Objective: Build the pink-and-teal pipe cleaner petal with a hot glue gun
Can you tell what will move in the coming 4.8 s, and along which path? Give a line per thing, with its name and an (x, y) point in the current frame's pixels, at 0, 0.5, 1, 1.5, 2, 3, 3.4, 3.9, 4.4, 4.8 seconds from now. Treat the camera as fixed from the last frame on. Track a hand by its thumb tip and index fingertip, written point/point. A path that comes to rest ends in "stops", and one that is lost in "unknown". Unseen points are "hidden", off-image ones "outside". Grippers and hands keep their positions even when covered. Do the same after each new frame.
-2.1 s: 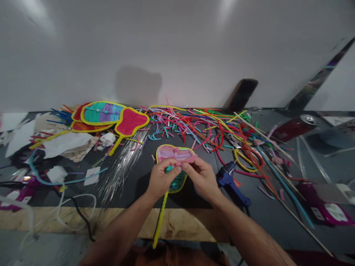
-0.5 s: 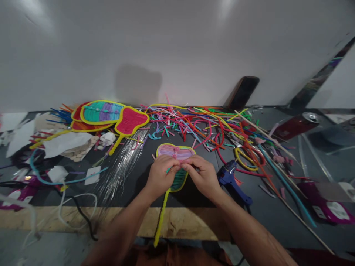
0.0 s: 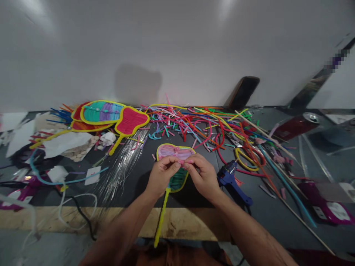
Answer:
pink pipe cleaner piece: (182, 162) (182, 164) (182, 163) (183, 162) (180, 163) (182, 162) (182, 164) (182, 170) (184, 164) (184, 165)
left hand: (181, 164)/(181, 166) (178, 164)/(181, 167) (180, 166)/(181, 171) (182, 164)/(183, 163) (177, 163)/(179, 166) (180, 162)/(181, 164) (176, 165)/(181, 166) (181, 168)/(179, 173) (182, 165)/(183, 167) (179, 167)/(185, 168)
right hand: (186, 163)/(184, 167) (183, 164)/(183, 170) (184, 165)/(182, 166) (186, 163)/(184, 165) (182, 166)/(179, 166) (185, 164)/(181, 167) (182, 166)/(179, 169) (183, 171)/(184, 171) (185, 165)/(187, 168) (184, 166)/(187, 169)

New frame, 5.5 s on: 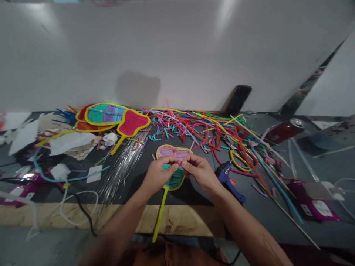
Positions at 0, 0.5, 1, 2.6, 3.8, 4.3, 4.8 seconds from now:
pink pipe cleaner piece: (180, 163) (172, 165) hidden (181, 183) (178, 180) (170, 163) (171, 164)
blue hot glue gun: (226, 179) (225, 179) (225, 179) (221, 195) (215, 194) (226, 170) (225, 169)
left hand: (177, 164)/(179, 163) (174, 168)/(174, 169) (179, 179)/(179, 181) (173, 183)/(180, 189) (174, 180)/(176, 185) (169, 165)/(170, 166) (170, 165)/(169, 166)
right hand: (181, 162)/(183, 167) (190, 164)/(185, 163) (228, 188)/(230, 177) (224, 208)/(215, 205) (217, 207)/(213, 210) (226, 175)/(222, 179) (225, 174)/(222, 178)

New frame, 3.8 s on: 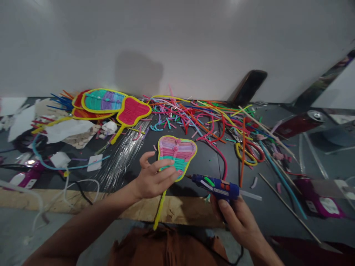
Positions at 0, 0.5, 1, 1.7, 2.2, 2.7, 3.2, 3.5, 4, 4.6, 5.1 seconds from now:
pink pipe cleaner piece: (180, 173) (172, 155) stops
blue hot glue gun: (219, 188) (232, 163) (231, 162) (231, 163) (231, 163) (232, 163) (233, 163) (235, 165) (229, 169) (230, 172) (230, 172)
left hand: (176, 173)/(178, 178) (170, 156)/(171, 157) (172, 156)/(171, 157) (173, 157)/(175, 157) (171, 158)/(174, 155) (174, 156)/(176, 156) (170, 158)/(175, 155) (169, 155)/(175, 152) (166, 142)/(166, 144) (157, 147)/(157, 140) (163, 147)/(166, 141)
right hand: (220, 201)/(215, 203) (231, 169)/(226, 173) (230, 169)/(226, 172) (231, 169)/(225, 171) (231, 170)/(226, 170) (231, 170)/(226, 172) (232, 170)/(227, 172) (233, 170)/(225, 172) (228, 175)/(232, 160) (236, 129)/(232, 128) (223, 114)/(221, 117)

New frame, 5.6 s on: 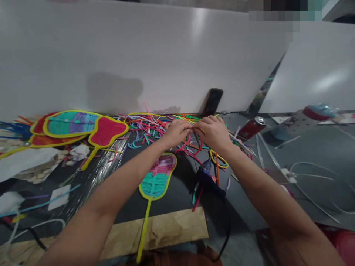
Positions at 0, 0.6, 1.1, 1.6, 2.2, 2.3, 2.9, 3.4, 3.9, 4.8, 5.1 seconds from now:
blue hot glue gun: (207, 178) (207, 178) (207, 178) (207, 178) (207, 178) (207, 178) (207, 178) (207, 178) (209, 181) (234, 173) (202, 173)
left hand: (191, 130)/(192, 130) (175, 123)/(178, 120) (193, 187)/(196, 188) (172, 212)/(172, 211) (151, 203)/(155, 203) (152, 203)/(156, 203) (154, 203)/(156, 203) (154, 203)/(157, 204) (145, 196)/(147, 196) (152, 172)/(155, 171) (148, 171)/(148, 171)
right hand: (194, 129)/(195, 129) (236, 143)/(232, 142) (194, 187)/(189, 185) (179, 212)/(165, 210) (158, 177)/(156, 174) (156, 174)/(155, 173) (159, 173)/(156, 174) (158, 175)/(156, 179) (209, 177)/(207, 175) (226, 180)/(231, 176) (199, 183)/(197, 181)

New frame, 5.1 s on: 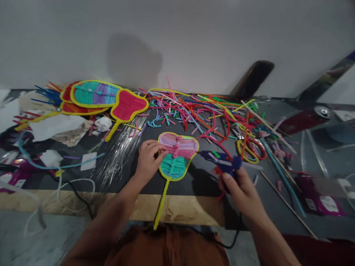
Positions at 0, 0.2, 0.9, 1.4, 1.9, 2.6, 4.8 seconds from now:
blue hot glue gun: (225, 163) (205, 162) (203, 163) (203, 163) (214, 162) (206, 163) hidden
left hand: (167, 151)/(167, 151) (167, 152)/(166, 153) (170, 153)/(171, 153) (168, 151)/(169, 152) (172, 154)/(176, 155) (159, 159)/(167, 160) (163, 166)/(164, 154)
right hand: (225, 173)/(221, 170) (204, 171)/(201, 168) (200, 171)/(198, 168) (200, 172)/(199, 172) (210, 168)/(207, 169) (207, 171)/(203, 170) unknown

